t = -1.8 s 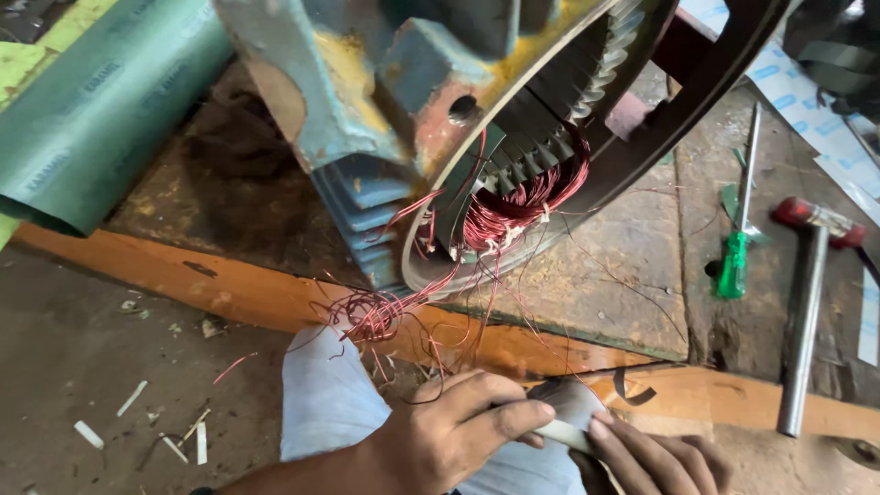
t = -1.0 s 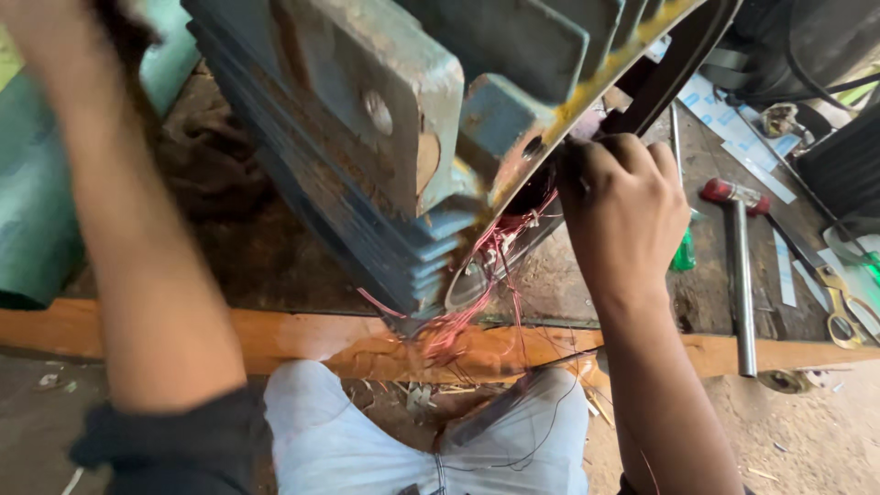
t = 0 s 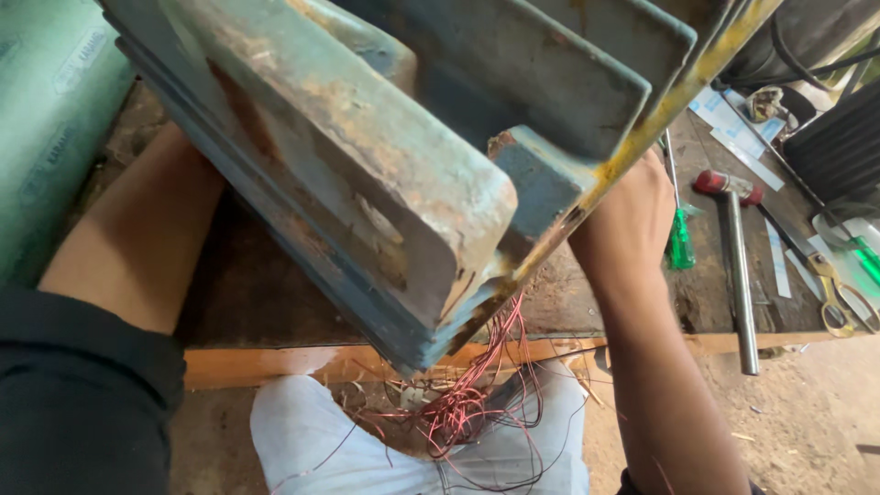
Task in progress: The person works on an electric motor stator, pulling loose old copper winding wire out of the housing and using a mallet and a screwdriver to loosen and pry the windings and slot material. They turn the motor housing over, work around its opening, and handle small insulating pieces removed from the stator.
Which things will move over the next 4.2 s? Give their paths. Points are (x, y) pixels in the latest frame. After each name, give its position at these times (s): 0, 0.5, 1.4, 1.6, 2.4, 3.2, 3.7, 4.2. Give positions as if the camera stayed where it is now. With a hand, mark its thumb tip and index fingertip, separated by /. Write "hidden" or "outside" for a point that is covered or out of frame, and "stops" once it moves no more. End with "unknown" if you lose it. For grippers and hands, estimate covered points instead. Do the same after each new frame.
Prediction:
blue finned motor stator housing: (433, 138) (423, 136) (380, 131) (370, 132) (347, 140) (422, 146) (472, 157) (501, 170)
left hand: (275, 17)/(282, 40) (276, 22)/(283, 38) (265, 25)/(269, 32) (269, 28)/(273, 33) (299, 37)/(299, 31) (398, 221)/(388, 182) unknown
right hand: (574, 170)/(577, 157) (571, 172)/(578, 159) (564, 175)/(576, 154) (555, 174)/(566, 149) (560, 181)/(566, 157) (697, 31)/(670, 6) (666, 122)/(710, 94) (672, 245)/(707, 217)

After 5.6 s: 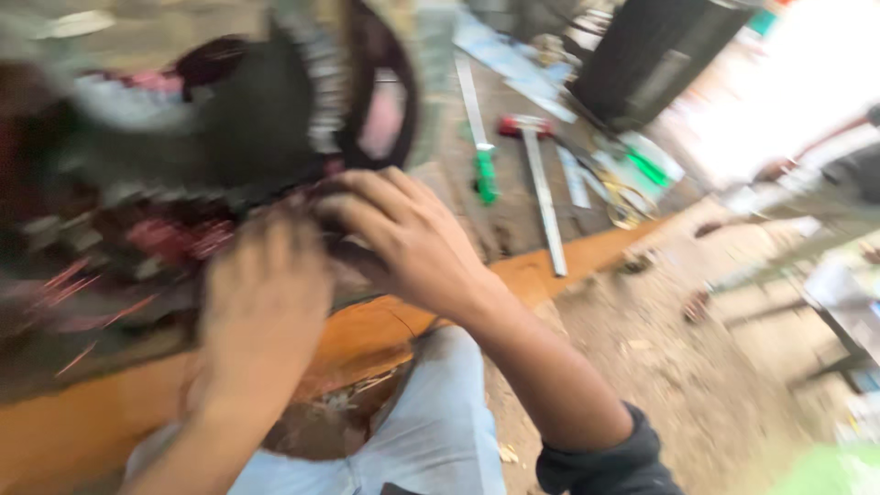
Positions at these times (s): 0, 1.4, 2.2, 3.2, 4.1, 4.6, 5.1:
red-tipped mallet with steel handle: (538, 176) (553, 219) (500, 202) (415, 146) (315, 194) (394, 152) (313, 209)
left hand: (310, 271)/(298, 227) (355, 314)/(353, 255) (302, 263)/(287, 207) (308, 292)/(295, 267) (270, 329)/(262, 289) (264, 323)/(243, 294) (260, 323)/(240, 296)
right hand: (362, 227)/(351, 196) (578, 308)/(581, 258) (492, 250)/(462, 210) (426, 260)/(415, 243) (370, 273)/(365, 220) (375, 281)/(375, 233) (359, 308)/(355, 261)

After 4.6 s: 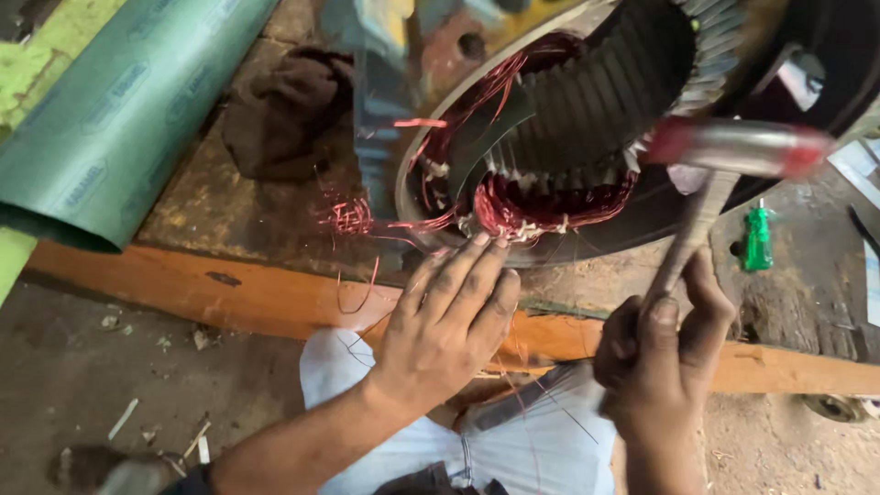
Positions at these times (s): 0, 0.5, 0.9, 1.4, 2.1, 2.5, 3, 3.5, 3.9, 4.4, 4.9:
red-tipped mallet with steel handle: (712, 193) (588, 216) (663, 203) (596, 179) (539, 211) (631, 205) (578, 209) outside (800, 178) (608, 214) (732, 205)
left hand: (508, 301)/(506, 269) (506, 300)/(505, 271) (508, 298)/(505, 264) (502, 304)/(503, 267) (506, 304)/(506, 268) (502, 298)/(502, 261) (522, 327)/(520, 288) (524, 274)/(526, 215) (517, 256)/(518, 217) (525, 262)/(528, 219) (554, 245)/(554, 211)
right hand: (615, 307)/(632, 261) (582, 324)/(594, 277) (575, 301)/(590, 252) (564, 291)/(577, 239) (564, 305)/(572, 263) (584, 309)/(599, 257) (614, 320)/(622, 263) (694, 356)/(705, 309) (698, 342)/(706, 277) (653, 355)/(660, 288) (776, 350)/(767, 290)

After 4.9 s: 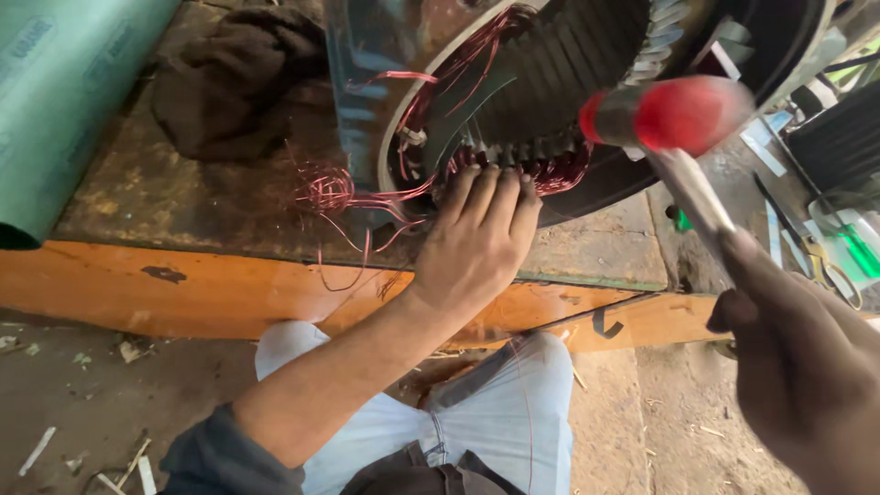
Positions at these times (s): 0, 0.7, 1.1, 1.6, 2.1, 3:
red-tipped mallet with steel handle: (681, 165) (768, 159) (808, 151) (542, 180) (769, 218) (767, 201)
left hand: (520, 215)/(518, 181) (547, 211)/(524, 184) (530, 214)/(522, 182) (515, 231)/(510, 220) (523, 274)/(522, 258) (609, 278)/(574, 245)
right hand: (717, 292)/(710, 239) (739, 315)/(743, 269) (731, 295)/(744, 250) (599, 296)/(593, 251) (754, 320)/(769, 283) (641, 237)/(654, 196)

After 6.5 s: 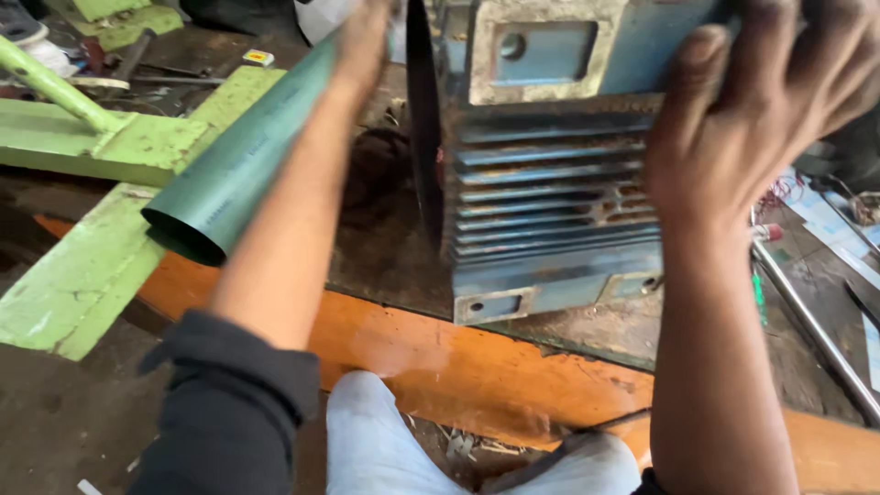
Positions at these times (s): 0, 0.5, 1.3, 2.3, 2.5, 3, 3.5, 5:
blue finned motor stator housing: (577, 138) (592, 136) (539, 150) (517, 139) (522, 148) (517, 155) stops
red-tipped mallet with steel handle: (787, 286) (787, 286) (787, 286) (787, 286) (787, 286) (785, 281) hidden (598, 261)
left hand: outside (415, 4)/(438, 7) (301, 66)/(313, 87) (334, 70)/(377, 76) (312, 76)/(357, 79) (352, 106)/(374, 107) (343, 98)/(366, 104) (322, 74)/(343, 74)
right hand: (716, 49)/outside (771, 108)/(759, 49) (732, 71)/(723, 43) (635, 188)/(753, 138) (676, 186)/(751, 126) (810, 334)/(812, 333) unknown

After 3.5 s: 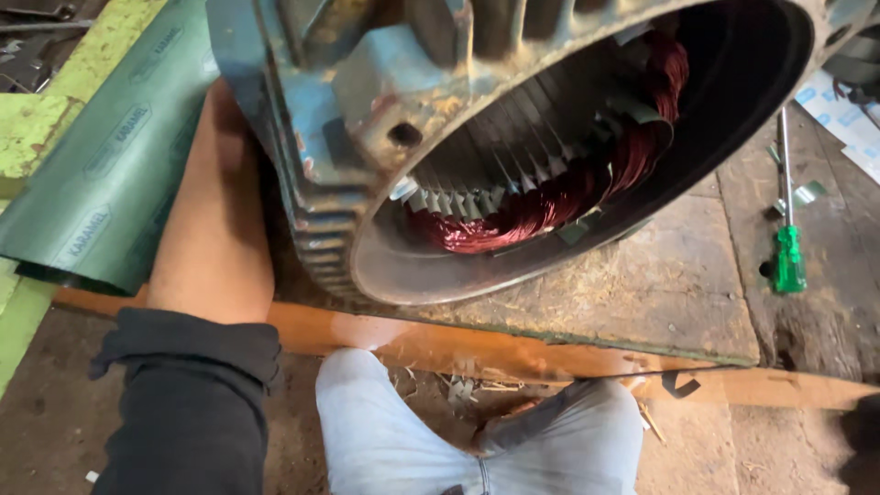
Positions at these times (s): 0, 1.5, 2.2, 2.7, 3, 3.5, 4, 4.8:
red-tipped mallet with steel handle: hidden (608, 237) (642, 170) (553, 229) (584, 212) (548, 185) (716, 149) (542, 208)
left hand: (258, 36)/(293, 40) (210, 7)/(245, 1) (475, 287)/(459, 232) (477, 283)/(466, 233) (472, 283)/(462, 231) (458, 302)/(464, 246) (459, 303)/(465, 247) (458, 300)/(456, 245)

